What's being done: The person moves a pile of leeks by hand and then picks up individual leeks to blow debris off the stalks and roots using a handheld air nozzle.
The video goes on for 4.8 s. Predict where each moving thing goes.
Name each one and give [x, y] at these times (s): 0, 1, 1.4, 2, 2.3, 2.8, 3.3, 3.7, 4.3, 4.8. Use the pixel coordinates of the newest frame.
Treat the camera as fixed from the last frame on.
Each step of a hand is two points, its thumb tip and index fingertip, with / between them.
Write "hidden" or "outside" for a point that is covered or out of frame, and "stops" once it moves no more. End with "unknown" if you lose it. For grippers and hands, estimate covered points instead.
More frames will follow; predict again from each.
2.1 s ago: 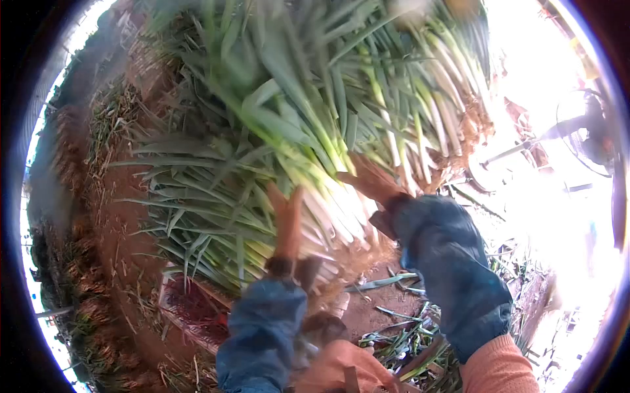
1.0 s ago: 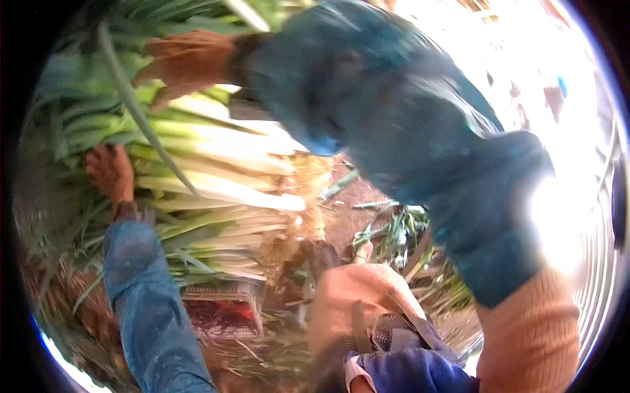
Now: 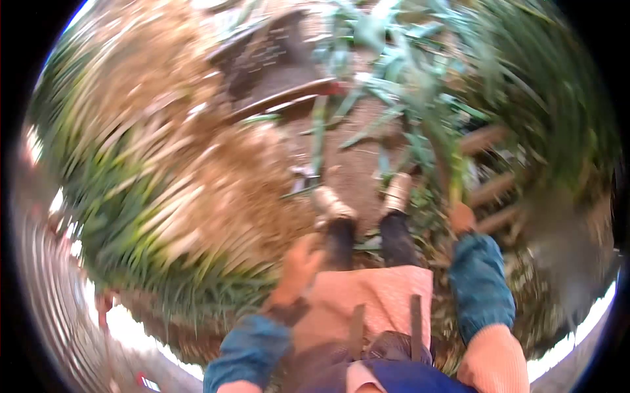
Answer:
single peeled leek: [455, 182] [288, 311] [256, 325] [147, 334] [101, 304] [135, 214] stops
long green leek leaf: hidden hidden hidden hidden hidden hidden [100, 147] [177, 117] hidden hidden
green leek leaf scrap: hidden hidden hidden hidden hidden hidden hidden hidden [130, 161] [136, 111]
left hand: [321, 254]/[317, 237] [273, 353]/[271, 343] [237, 355]/[230, 352] [148, 336]/[147, 339] [100, 305]/[100, 308] [140, 250]/[131, 248] [92, 183]/[83, 179] [112, 199]/[103, 201] [95, 175]/[88, 175] [107, 201]/[102, 205]
right hand: [445, 211]/[450, 211] [345, 251]/[339, 223] [290, 272]/[294, 265] [543, 128]/[547, 131] [496, 191]/[509, 194] [168, 153]/[164, 138] [119, 149]/[120, 143] [188, 67]/[189, 67] [125, 143]/[125, 138] [133, 96]/[136, 95]

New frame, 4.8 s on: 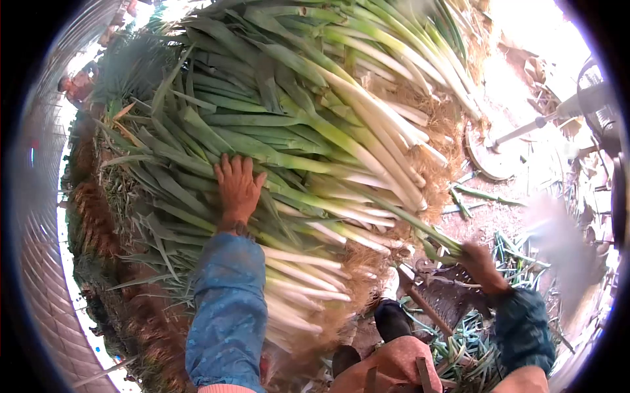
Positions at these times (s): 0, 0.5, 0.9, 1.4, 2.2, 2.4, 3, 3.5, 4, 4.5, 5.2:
green leek leaf scrap: [428, 231] [484, 196] hidden hidden hidden hidden hidden hidden hidden hidden hidden
air nozzle with hose: [426, 268] [426, 268] [426, 268] [426, 268] [426, 268] [426, 268] [426, 268] [424, 324] [418, 367] [419, 332] [434, 312]
small folding stool: [438, 300] [438, 300] [438, 300] [438, 300] [438, 300] [438, 300] [447, 289] [424, 331] outside outside hidden
left hand: [263, 174]/[247, 161] [246, 151]/[227, 131] [200, 188]/[185, 174] [212, 166]/[206, 157] [237, 330]/[229, 317] [287, 387]/[286, 377] outside outside outside outside outside
right hand: [458, 257]/[457, 256] [501, 224]/[509, 198] [214, 186]/[197, 151] [215, 166]/[207, 155] [345, 279]/[338, 263] [488, 353]/[490, 354] [464, 287]/[464, 283] [445, 370]/[445, 367] outside [376, 385]/[374, 375] [405, 360]/[402, 351]

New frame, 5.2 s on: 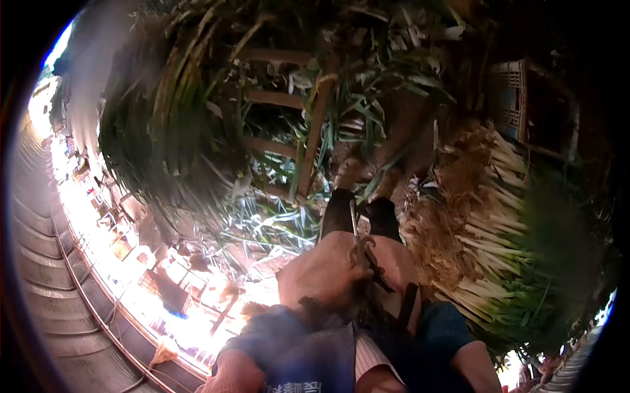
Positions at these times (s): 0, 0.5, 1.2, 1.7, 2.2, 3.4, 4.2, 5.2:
air nozzle with hose: [362, 255] [349, 266] [311, 251] [320, 242] [330, 220] [334, 276] [467, 296] [355, 246]
small folding stool: hidden hidden [332, 224] [338, 210] [341, 208] hidden hidden hidden
left hand: [361, 263]/[366, 260] [368, 268]/[372, 267] [313, 219]/[320, 219] [314, 212]/[322, 211] [320, 195]/[329, 191] [349, 274]/[353, 264] [260, 181]/[237, 179] [256, 184]/[250, 172]
right hand: [393, 284]/[398, 282] [383, 272]/[388, 270] [383, 228]/[389, 229] [383, 215]/[389, 216] [387, 205]/[393, 204] [349, 274]/[351, 261] [493, 283]/[493, 283] [240, 174]/[244, 171]

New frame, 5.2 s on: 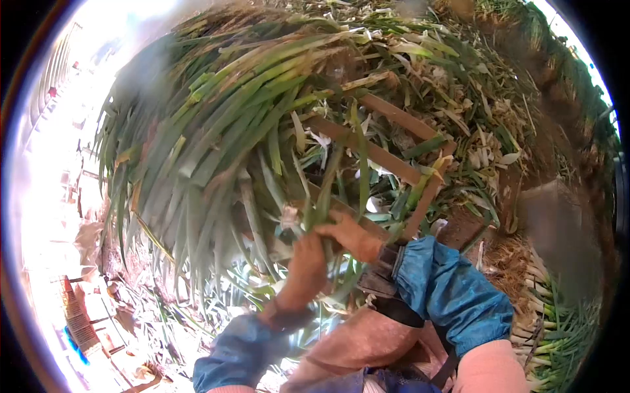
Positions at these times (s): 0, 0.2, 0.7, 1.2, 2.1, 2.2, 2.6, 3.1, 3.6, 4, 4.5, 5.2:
handful of loose leek leaves: [325, 201] [384, 233] hidden hidden hidden hidden hidden hidden hidden hidden hidden hidden
bunch of unpeeled leeks: hidden hidden [259, 83] [280, 92] [366, 168] [370, 169] [363, 180] [368, 195] [380, 179] [364, 172] [351, 172] [353, 175]
handful of unpeeled leeks: hidden hidden hidden hidden [274, 104] [274, 104] [284, 115] [335, 145] [333, 143] hidden hidden hidden
handful of unpeeled leeks: hidden hidden hidden hidden hidden hidden hidden [322, 88] [316, 96] [347, 132] [334, 135] hidden
handful of unpeeled leeks: hidden hidden hidden hidden hidden hidden hidden hidden hidden [285, 97] [277, 105] [304, 125]
left hand: [322, 258]/[324, 234] [294, 243]/[292, 204] [229, 76]/[216, 79] [254, 101]/[237, 106] [262, 87]/[269, 74] [263, 90]/[268, 79] [292, 94]/[280, 80] [356, 131]/[349, 118] [326, 97]/[306, 93] [366, 125]/[353, 116] [283, 117]/[261, 110] [310, 132]/[294, 120]
right hand: [316, 228]/[312, 229] [408, 196]/[407, 196] [336, 137]/[341, 132] [302, 96]/[286, 106] [402, 168]/[414, 140] [403, 173]/[413, 140] [405, 184]/[414, 156] [408, 185]/[414, 165] [411, 177]/[415, 159] [410, 184]/[419, 159] [410, 180]/[421, 150] [410, 186]/[417, 167]

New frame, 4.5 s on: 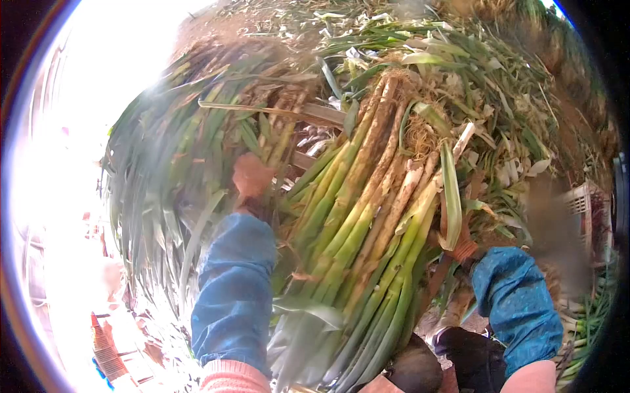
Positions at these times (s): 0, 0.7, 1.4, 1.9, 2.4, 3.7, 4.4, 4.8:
bunch of unpeeled leeks: [359, 231] [357, 236] [350, 233] [349, 231] [360, 226] [403, 277] [437, 292] [437, 292]
handful of unpeeled leeks: [268, 157] [302, 177] [295, 187] [298, 187] [305, 182] hidden hidden hidden
left hand: [277, 170]/[254, 163] [308, 187]/[291, 171] [262, 175]/[248, 166] [277, 187]/[276, 177] [289, 193]/[285, 185] [340, 334]/[354, 304] outside outside
right hand: [431, 227]/[442, 191] [432, 232]/[439, 209] [438, 235]/[446, 208] [434, 230]/[440, 199] [426, 233]/[432, 207] outside outside outside

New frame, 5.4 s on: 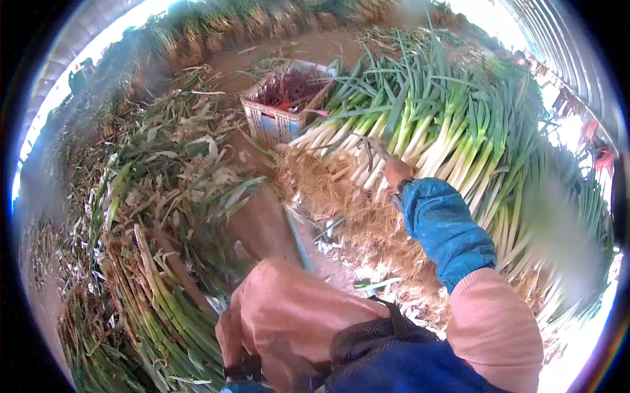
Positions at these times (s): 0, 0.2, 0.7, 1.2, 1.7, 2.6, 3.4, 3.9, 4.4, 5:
air nozzle with hose: [379, 152] [375, 146] [242, 244] [238, 340] [241, 385] [188, 308] [201, 328] [213, 333] [182, 309] [202, 310]
single leek with roots: hidden hidden hidden hidden [192, 370] [158, 307] [182, 341] [190, 344] [187, 337] [174, 284]
left hand: [237, 314]/[234, 314] [222, 317]/[217, 312] [231, 306]/[214, 295] [252, 386]/[245, 377] outside [175, 310]/[172, 311] [211, 358]/[212, 355] [215, 355]/[214, 350] [219, 357]/[212, 353] [189, 316]/[179, 318]
right hand: [383, 166]/[392, 161] [383, 155]/[387, 162] [322, 294]/[321, 294] [292, 389]/[276, 382] outside/[253, 388] [205, 336]/[202, 315] [219, 348]/[213, 328] [235, 354]/[226, 333] [203, 334]/[195, 312] [218, 335]/[215, 314]

